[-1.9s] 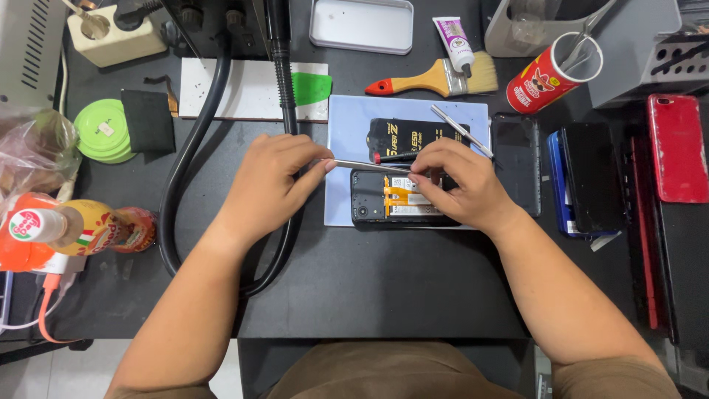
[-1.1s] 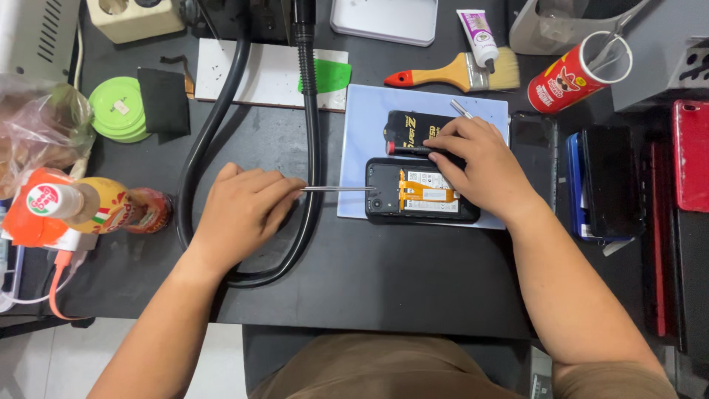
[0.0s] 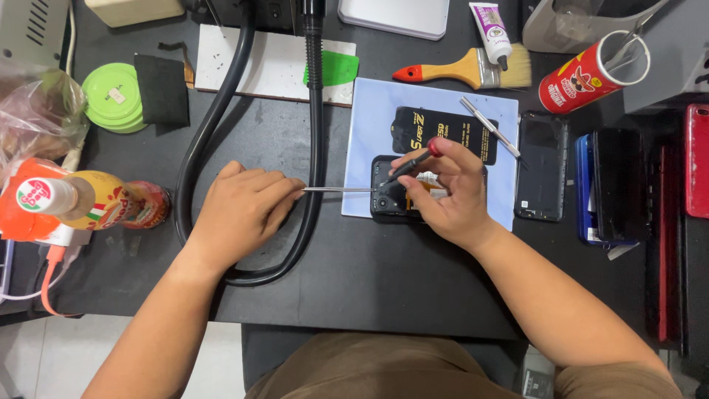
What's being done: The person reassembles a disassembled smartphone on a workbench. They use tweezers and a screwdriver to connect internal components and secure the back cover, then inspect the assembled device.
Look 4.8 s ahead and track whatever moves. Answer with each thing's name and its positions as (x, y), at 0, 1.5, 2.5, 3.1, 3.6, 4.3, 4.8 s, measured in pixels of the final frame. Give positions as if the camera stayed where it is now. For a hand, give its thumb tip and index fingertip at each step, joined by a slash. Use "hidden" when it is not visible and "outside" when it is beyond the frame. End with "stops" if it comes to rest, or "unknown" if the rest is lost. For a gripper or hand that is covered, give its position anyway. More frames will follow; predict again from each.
black screwdriver with red cap: (411, 164) (398, 181) (400, 180) (398, 187) stops
right hand: (405, 182)/(436, 143) (392, 194)/(408, 171) (397, 189)/(414, 169) (395, 197)/(411, 185) (388, 195)/(402, 182) stops

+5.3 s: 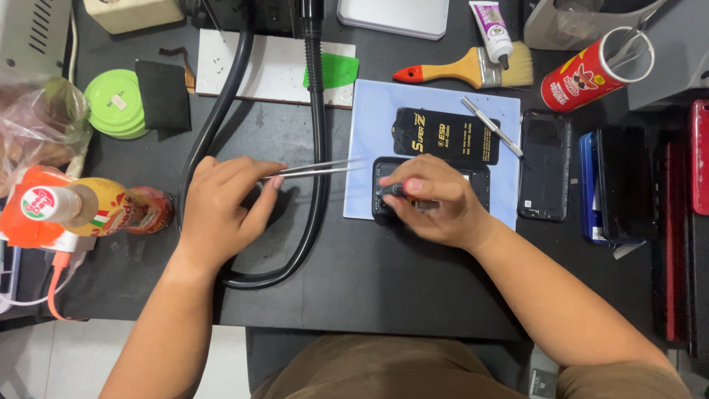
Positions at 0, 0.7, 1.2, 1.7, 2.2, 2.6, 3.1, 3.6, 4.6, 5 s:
metal tweezers: (312, 170) (404, 117) (411, 137) (411, 148) stops
black screwdriver with red cap: (400, 188) (392, 200) (450, 166) (463, 166) (454, 167) (453, 168) (458, 157) (456, 159) (452, 166) (451, 165)
left hand: (278, 180)/(280, 170) (364, 138)/(373, 113) (369, 155)/(382, 133) (369, 164)/(386, 145) (334, 134)/(310, 139) (325, 135)/(308, 151) (363, 150)/(339, 149) (402, 192)/(397, 181) (396, 190)/(394, 182) (392, 187)/(392, 178)
right hand: (385, 198)/(409, 184) (388, 198)/(401, 195) (431, 175)/(479, 163) (445, 174)/(494, 158) (436, 176)/(481, 159) (434, 177)/(477, 158) (440, 171)/(492, 141) (440, 173)/(494, 133) (435, 179)/(488, 147) (435, 178)/(488, 147)

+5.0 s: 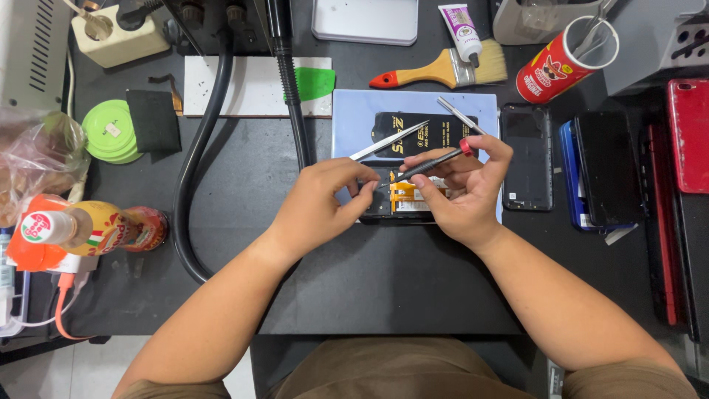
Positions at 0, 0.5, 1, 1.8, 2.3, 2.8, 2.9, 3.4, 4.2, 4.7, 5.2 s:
black screwdriver with red cap: (429, 164) (433, 167) (433, 175) (437, 172) (436, 166) (432, 168) (431, 168) (430, 170) (431, 181) (423, 193) (415, 199)
left hand: (373, 190)/(372, 181) (376, 193)/(372, 187) (375, 192)/(370, 186) (378, 198)/(372, 186) (367, 194)/(364, 174) (378, 196)/(372, 187) (376, 193)/(372, 187) (376, 193)/(371, 189) (367, 201)/(372, 182) (377, 215)/(377, 188) (376, 213)/(375, 186)
right hand: (416, 178)/(461, 144) (420, 180)/(465, 151) (414, 185)/(465, 164) (417, 182)/(472, 161) (420, 175)/(472, 151) (414, 178)/(462, 154) (414, 179)/(462, 155) (413, 181)/(460, 155) (419, 188)/(461, 160) (410, 202)/(447, 173) (400, 209)/(427, 183)

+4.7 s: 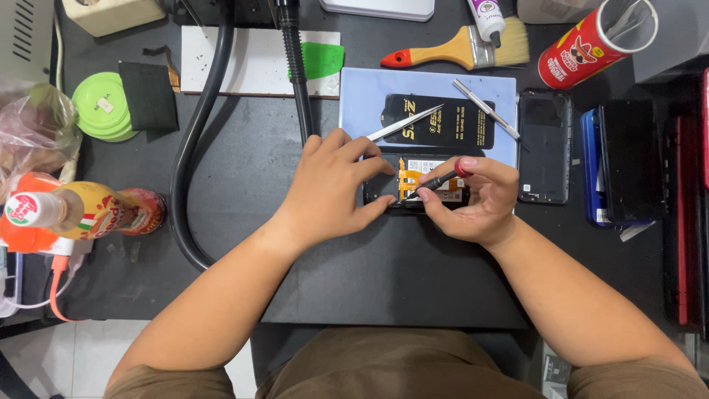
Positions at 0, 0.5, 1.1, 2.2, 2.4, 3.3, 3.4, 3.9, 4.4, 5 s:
black screwdriver with red cap: (436, 182) (428, 189) (423, 191) (421, 190) (421, 194) (414, 195) (414, 196) (418, 189) (448, 166) (448, 168)
right hand: (422, 191)/(465, 162) (411, 198)/(443, 172) (424, 196)/(443, 181) (414, 199)/(436, 182) (410, 202)/(434, 182) (406, 206)/(424, 187) (403, 205)/(425, 187) (414, 203)/(435, 178) (433, 180)/(485, 148) (432, 182)/(488, 151)

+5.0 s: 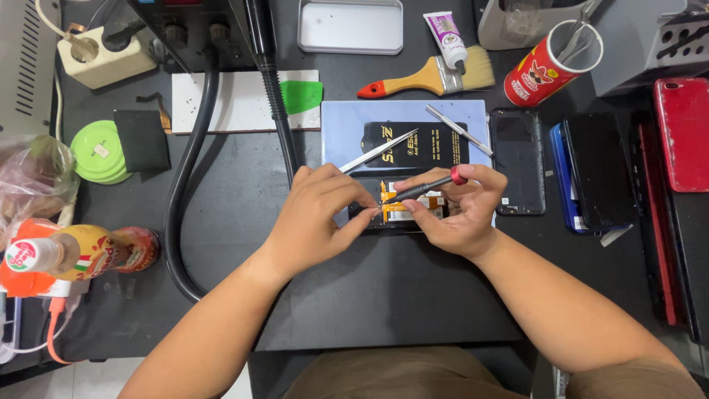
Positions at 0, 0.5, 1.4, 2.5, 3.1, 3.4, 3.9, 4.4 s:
black screwdriver with red cap: (422, 188) (422, 188) (418, 195) (424, 185) (423, 161) (427, 164) (434, 161) (433, 160)
left hand: (370, 215)/(368, 210) (370, 214)/(366, 208) (371, 208)/(368, 203) (374, 216)/(368, 182) (367, 201)/(365, 187) (370, 189)/(369, 181) (369, 179)/(364, 172) (372, 179)/(365, 174)
right hand: (409, 202)/(454, 170) (410, 200)/(455, 171) (404, 204)/(447, 186) (409, 194)/(460, 175) (414, 174)/(454, 144) (417, 175)/(459, 147) (423, 174)/(469, 142) (421, 176)/(463, 141)

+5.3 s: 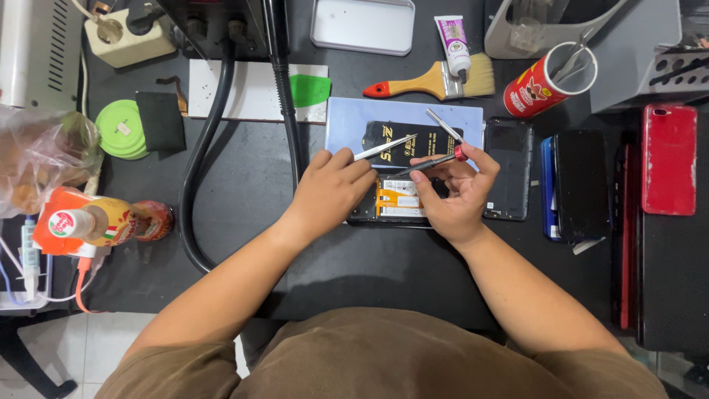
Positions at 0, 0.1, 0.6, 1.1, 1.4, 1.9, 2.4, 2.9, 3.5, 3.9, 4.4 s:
black screwdriver with red cap: (429, 164) (431, 164) (429, 166) (421, 162) (408, 153) (407, 160) (405, 161) (404, 162) (404, 163) (398, 164) (399, 161)
left hand: (365, 186)/(368, 177) (357, 190)/(369, 174) (362, 192)/(374, 175) (356, 197)/(372, 170) (358, 196)/(370, 174) (360, 196)/(370, 175) (359, 197)/(371, 174) stops
right hand: (417, 177)/(459, 150) (417, 178)/(460, 150) (417, 178)/(458, 152) (411, 174)/(449, 148) (401, 166)/(433, 136) (398, 170)/(429, 141) (396, 172)/(423, 144) (397, 173)/(423, 145) (395, 174)/(421, 146) (395, 178)/(413, 152) (398, 168)/(415, 138)

